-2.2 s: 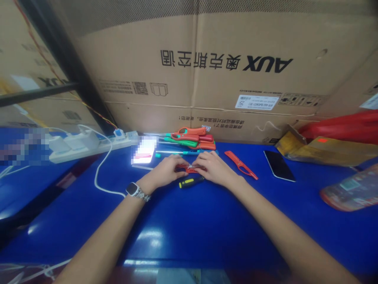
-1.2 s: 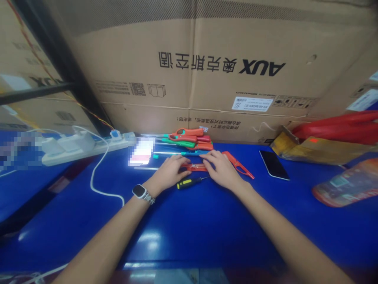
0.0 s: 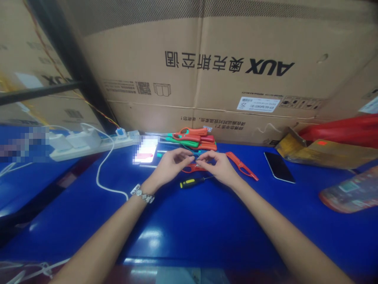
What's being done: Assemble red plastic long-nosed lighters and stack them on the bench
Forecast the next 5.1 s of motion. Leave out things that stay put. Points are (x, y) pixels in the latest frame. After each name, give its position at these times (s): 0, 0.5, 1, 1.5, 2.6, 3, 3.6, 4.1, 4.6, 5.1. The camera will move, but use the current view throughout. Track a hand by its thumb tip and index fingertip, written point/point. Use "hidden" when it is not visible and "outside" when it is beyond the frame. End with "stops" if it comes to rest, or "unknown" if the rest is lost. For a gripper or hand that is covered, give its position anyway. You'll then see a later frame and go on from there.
left hand: (194, 157)/(192, 156) (197, 156)/(191, 162) (196, 161)/(193, 165) (192, 168)/(192, 168) (192, 168)/(192, 168) (188, 167)/(188, 168) (186, 166)/(186, 168) (188, 166)/(187, 168) stops
right hand: (197, 162)/(198, 162) (194, 166)/(195, 164) (199, 165)/(197, 165) (197, 168)/(194, 167) (207, 168)/(195, 166) (209, 164)/(201, 164) (212, 157)/(207, 154) (209, 150)/(204, 149) stops

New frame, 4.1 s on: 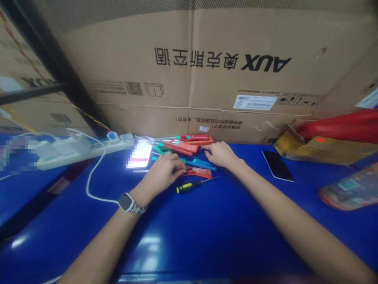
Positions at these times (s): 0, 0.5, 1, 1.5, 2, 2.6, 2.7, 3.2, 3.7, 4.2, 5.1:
left hand: (184, 170)/(184, 172) (185, 168)/(185, 170) (184, 168)/(185, 169) (186, 163)/(186, 164) (187, 164)/(187, 164) (174, 162)/(174, 164) (175, 162)/(175, 165) (178, 164)/(178, 166) (178, 165)/(178, 167) (184, 164)/(184, 166) (188, 167)/(188, 167)
right hand: (206, 152)/(201, 150) (205, 151)/(202, 150) (204, 151)/(202, 151) (201, 155)/(201, 156) (199, 157)/(200, 159) (171, 192)/(177, 187) (173, 191)/(179, 188) (182, 182)/(185, 183) (184, 187)/(184, 190) (195, 162)/(198, 164) (194, 167)/(194, 166)

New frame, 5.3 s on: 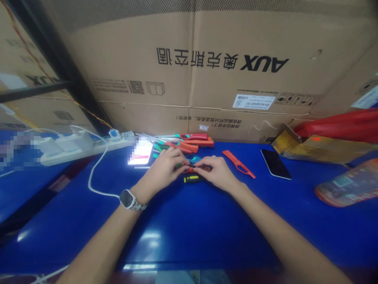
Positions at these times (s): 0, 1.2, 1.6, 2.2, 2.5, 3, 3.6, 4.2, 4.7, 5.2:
left hand: (188, 166)/(189, 165) (177, 149)/(182, 150) (189, 170)/(191, 168) (187, 170)/(189, 170) (187, 169)/(188, 171) (184, 169)/(185, 171) (186, 167)/(186, 170) (176, 169)/(178, 163) (171, 174)/(171, 171) (170, 168)/(171, 168)
right hand: (195, 169)/(193, 169) (197, 168)/(196, 169) (193, 170)/(191, 170) (197, 173)/(188, 172) (201, 174)/(189, 169) (200, 174)/(189, 168) (199, 173)/(191, 172) (200, 173)/(191, 172) (191, 169)/(189, 166) (185, 172)/(185, 167)

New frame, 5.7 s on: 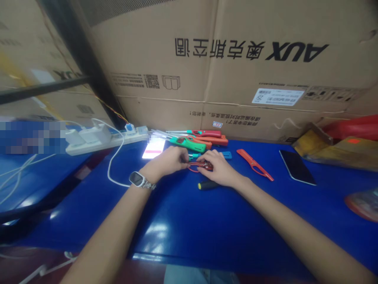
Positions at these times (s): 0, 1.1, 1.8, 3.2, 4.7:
left hand: (188, 166)/(186, 163) (193, 162)/(194, 166) (181, 161)/(185, 161) (185, 164)/(182, 163) (192, 166)/(190, 161)
right hand: (198, 168)/(197, 164) (198, 167)/(197, 165) (205, 163)/(204, 164) (205, 164)/(204, 164) (202, 161)/(200, 164)

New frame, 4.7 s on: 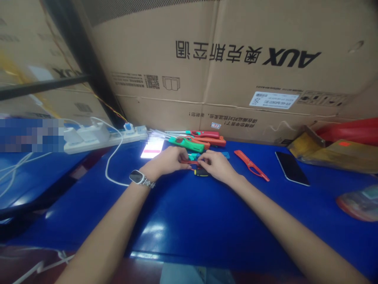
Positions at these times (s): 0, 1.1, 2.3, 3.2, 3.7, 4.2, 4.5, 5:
open red lighter body: (194, 164) (194, 164) (197, 166) (195, 165) (201, 166) stops
left hand: (190, 167)/(188, 161) (180, 161)/(183, 161) (196, 161)/(197, 163) (185, 159)/(189, 156) (191, 162)/(194, 163) (194, 169)/(199, 168) (192, 168)/(196, 168) (192, 168)/(195, 168)
right hand: (200, 162)/(198, 164) (200, 161)/(198, 164) (202, 161)/(200, 164) (202, 162)/(199, 165) (207, 163)/(204, 165) (203, 165)/(202, 166) (206, 164)/(204, 167) (202, 164)/(195, 165)

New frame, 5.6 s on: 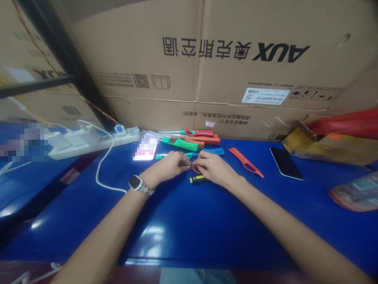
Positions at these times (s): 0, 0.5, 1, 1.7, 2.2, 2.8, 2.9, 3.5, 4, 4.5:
open red lighter body: (196, 168) (195, 168) (199, 166) (197, 166) (196, 168) (204, 168) stops
green long-nosed lighter: (184, 144) (184, 144) (184, 144) (184, 144) (184, 144) (177, 141) (177, 141) (195, 142) (203, 143) (195, 149)
orange long-nosed lighter: (194, 142) (194, 142) (194, 142) (194, 142) hidden hidden hidden (224, 144) stops
left hand: (187, 168)/(191, 168) (187, 168)/(192, 168) (186, 167)/(189, 168) (186, 167)/(189, 168) (187, 167)/(191, 169) (189, 166)/(188, 165) (189, 166)/(188, 165) (189, 161)/(188, 162) (188, 154)/(189, 149) (190, 165)/(191, 164)
right hand: (197, 166)/(191, 168) (197, 167)/(191, 168) (197, 168)/(187, 153) (198, 169)/(190, 160) (194, 157)/(188, 148) (178, 147)/(180, 133) (180, 146)/(180, 133) (201, 145)/(200, 137) (205, 149)/(206, 141) (202, 164)/(198, 163)

